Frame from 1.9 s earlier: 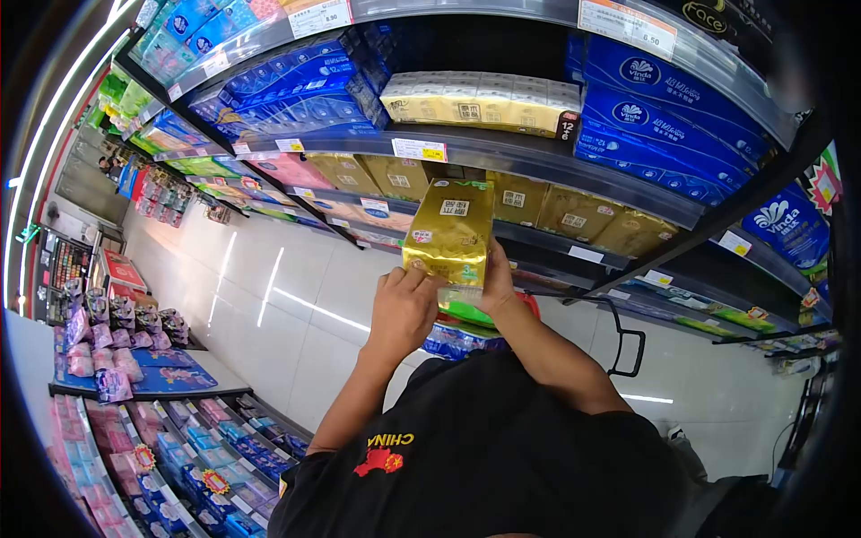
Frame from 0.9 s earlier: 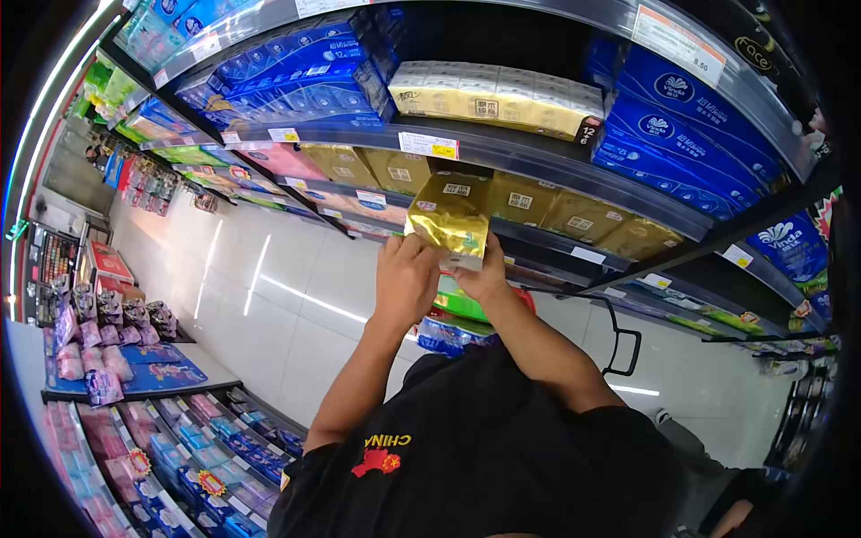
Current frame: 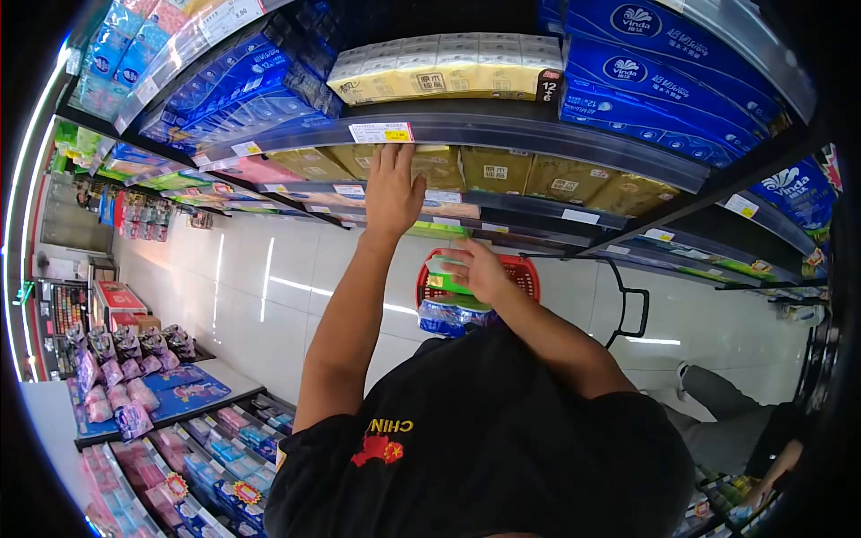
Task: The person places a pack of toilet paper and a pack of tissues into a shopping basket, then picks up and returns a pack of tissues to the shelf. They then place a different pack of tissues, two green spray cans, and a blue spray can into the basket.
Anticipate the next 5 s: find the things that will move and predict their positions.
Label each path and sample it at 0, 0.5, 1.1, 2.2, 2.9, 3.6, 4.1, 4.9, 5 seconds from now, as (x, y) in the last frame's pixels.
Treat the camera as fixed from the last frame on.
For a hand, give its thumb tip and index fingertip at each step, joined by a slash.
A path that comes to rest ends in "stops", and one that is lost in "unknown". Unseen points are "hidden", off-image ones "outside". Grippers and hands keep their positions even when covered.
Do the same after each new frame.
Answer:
red wheeled shopping basket: (484, 285) (484, 285) (484, 285) (501, 296) (500, 294) (500, 301) (523, 308) (510, 299) (508, 299)
left hand: (420, 174)/(413, 143) (423, 161)/(422, 138) (411, 168)/(407, 141) (449, 256)/(437, 228) (465, 340)/(458, 331) (533, 340)/(533, 344) (577, 318)/(576, 322) (634, 311)/(631, 319) (634, 311)/(630, 321)
right hand: (469, 240)/(454, 242) (518, 270)/(507, 272) (432, 191)/(432, 180) (616, 331)/(621, 329) (633, 307)/(630, 314) (539, 340)/(550, 335) (617, 375)/(616, 367) (692, 353)/(688, 352) (710, 336)/(706, 337)

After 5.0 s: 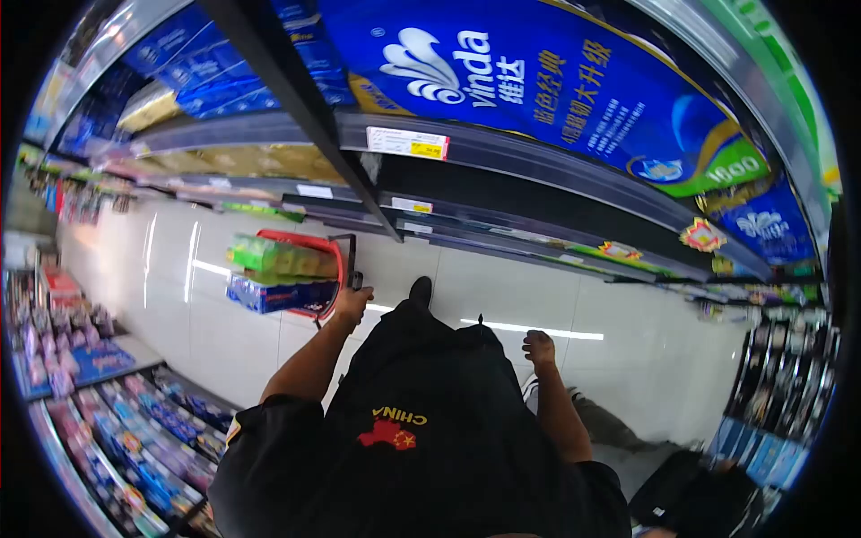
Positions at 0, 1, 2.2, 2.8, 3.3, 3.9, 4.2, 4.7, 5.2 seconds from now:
blue toilet paper pack: (277, 295) (277, 295) (337, 306) (336, 305) (346, 306) (287, 360) (288, 391) (294, 328) (392, 287)
red wheeled shopping basket: (301, 274) (369, 274) stops
left hand: (372, 289)/(371, 300) (458, 315)/(456, 312) (303, 306)/(307, 306) (302, 307)/(306, 307) (316, 311)/(325, 314) (199, 426)/(207, 391) unknown
right hand: (526, 333)/(524, 333) (507, 302)/(509, 302) (494, 337)/(497, 336) (487, 328)/(488, 327) (484, 321)/(486, 320) (446, 302)/(443, 307) (438, 305)/(432, 317) (477, 266)/(446, 283) (561, 238)/(538, 253)

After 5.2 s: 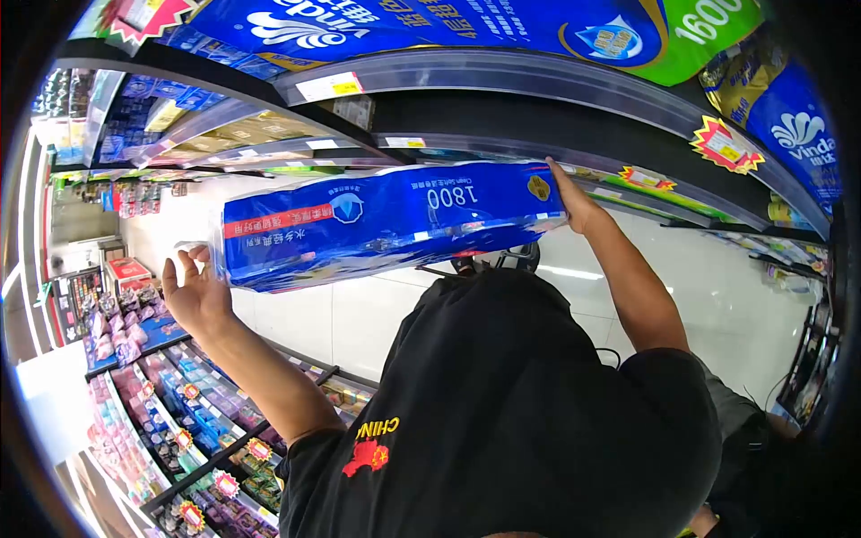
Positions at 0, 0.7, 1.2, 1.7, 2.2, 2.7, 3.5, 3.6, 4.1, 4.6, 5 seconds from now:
blue toilet paper pack: (390, 223) (408, 195) (426, 172) (468, 165) (489, 153) (492, 147) (480, 112) (477, 110) (483, 113) (495, 117) (497, 119)
left hand: (167, 261)/(179, 252) (200, 222)/(211, 218) (216, 181)/(231, 176) (271, 148)/(279, 149) (300, 128)/(310, 123) (326, 126)/(333, 116) (330, 122)/(317, 113) (341, 130)/(326, 122) (354, 108)/(327, 94) (369, 78)/(358, 62) (379, 83)/(360, 68)
right hand: (547, 157)/(532, 178) (563, 129)/(551, 152) (593, 122)/(581, 142) (664, 152)/(638, 150) (684, 165)/(663, 151) (660, 144)/(641, 139) (635, 103)/(633, 108) (632, 101)/(629, 107) (626, 97)/(625, 101) (627, 101)/(628, 112) (629, 103)/(629, 106)

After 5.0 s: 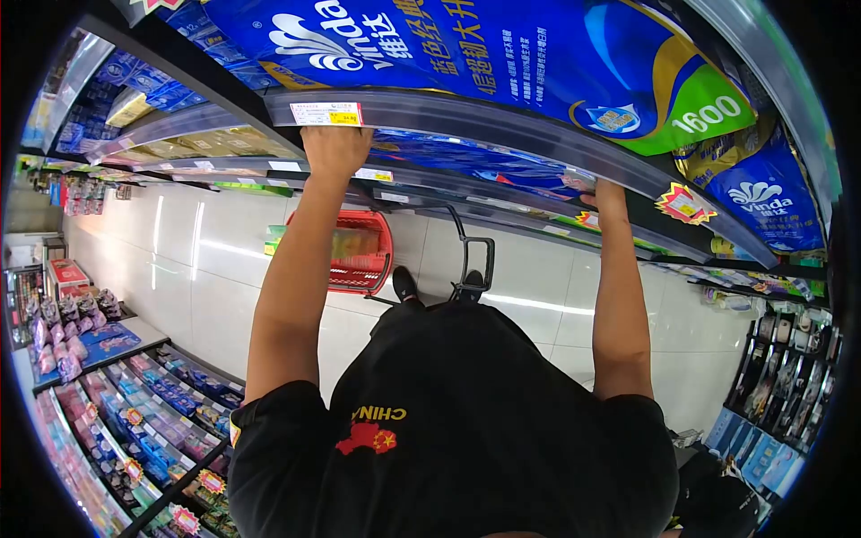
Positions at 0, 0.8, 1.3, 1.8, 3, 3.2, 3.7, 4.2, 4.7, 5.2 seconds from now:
green toilet paper pack: (342, 242) (342, 242) (342, 242) (342, 242) (310, 251) (306, 251) (306, 290) (557, 420) (623, 385) (557, 340)
left hand: (371, 115)/(354, 96) (402, 302)/(389, 295) (383, 326)/(378, 326) (404, 339)/(393, 337) (308, 242)/(312, 245) (305, 248)/(309, 250) (294, 280)/(305, 295) outside/(401, 514) unknown
right hand: (600, 159)/(597, 160) (598, 194)/(589, 188) (490, 270)/(490, 270) (482, 261)/(480, 268) (504, 292)/(511, 291) (502, 300)/(508, 299) (479, 301)/(479, 299) (486, 297)/(480, 299) (539, 272)/(512, 286) (590, 236)/(562, 248)

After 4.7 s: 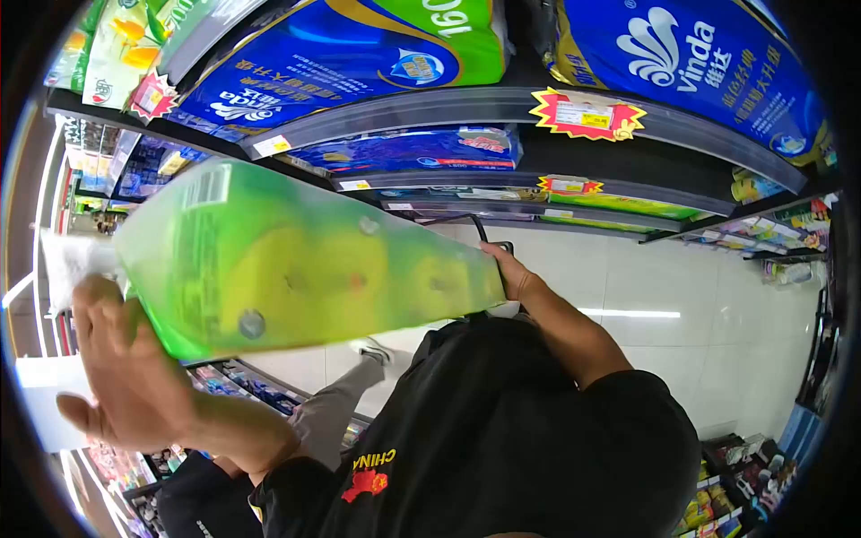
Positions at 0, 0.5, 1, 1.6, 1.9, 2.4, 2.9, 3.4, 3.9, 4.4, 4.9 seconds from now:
green toilet paper pack: (309, 262) (358, 257) (446, 274) (488, 310) (525, 302) (632, 245) (671, 207) (668, 196) (661, 175) (657, 180) (652, 179)
left hand: (76, 404)/(82, 283) (124, 271)/(160, 237) (244, 284)/(269, 264) (353, 263)/(366, 269) (398, 254)/(408, 255) (486, 226)/(493, 221) (549, 180)/(549, 177) (540, 146)/(538, 143) (540, 131)/(536, 129) (524, 130)/(517, 127) (521, 136)/(517, 132)
right hand: (483, 242)/(462, 259) (524, 193)/(509, 215) (591, 217)/(579, 233) (634, 319)/(607, 326) (664, 338)/(643, 331) (759, 278)/(750, 256) (775, 232)/(768, 213) (772, 197)/(762, 191) (756, 177)/(751, 179) (755, 168)/(753, 170) (751, 171)/(752, 171)

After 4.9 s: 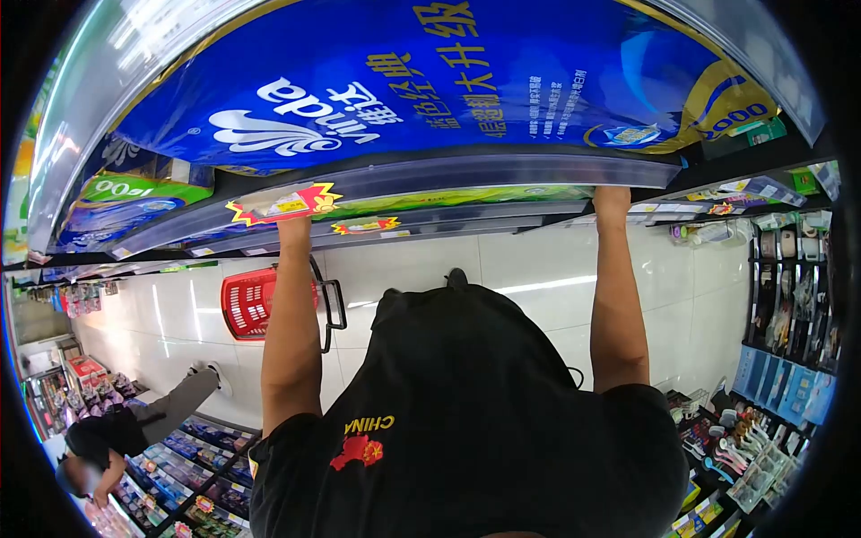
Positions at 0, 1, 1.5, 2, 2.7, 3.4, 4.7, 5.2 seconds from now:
red wheeled shopping basket: (262, 304) (262, 304) (262, 304) (237, 322) (230, 329) (235, 327) (329, 344) (388, 328)
left hand: (303, 192)/(303, 187) (375, 315)/(372, 320) (379, 311)/(375, 310) (334, 330)/(336, 332) (335, 325)/(326, 318) (348, 340)/(347, 341) (409, 349)/(399, 353) (461, 321)/(455, 330)
right hand: (594, 164)/(603, 161) (524, 304)/(523, 310) (482, 274)/(484, 278) (478, 298)/(483, 294) (450, 324)/(460, 324) (428, 333)/(437, 332) (557, 358)/(551, 363) (576, 383)/(569, 385)

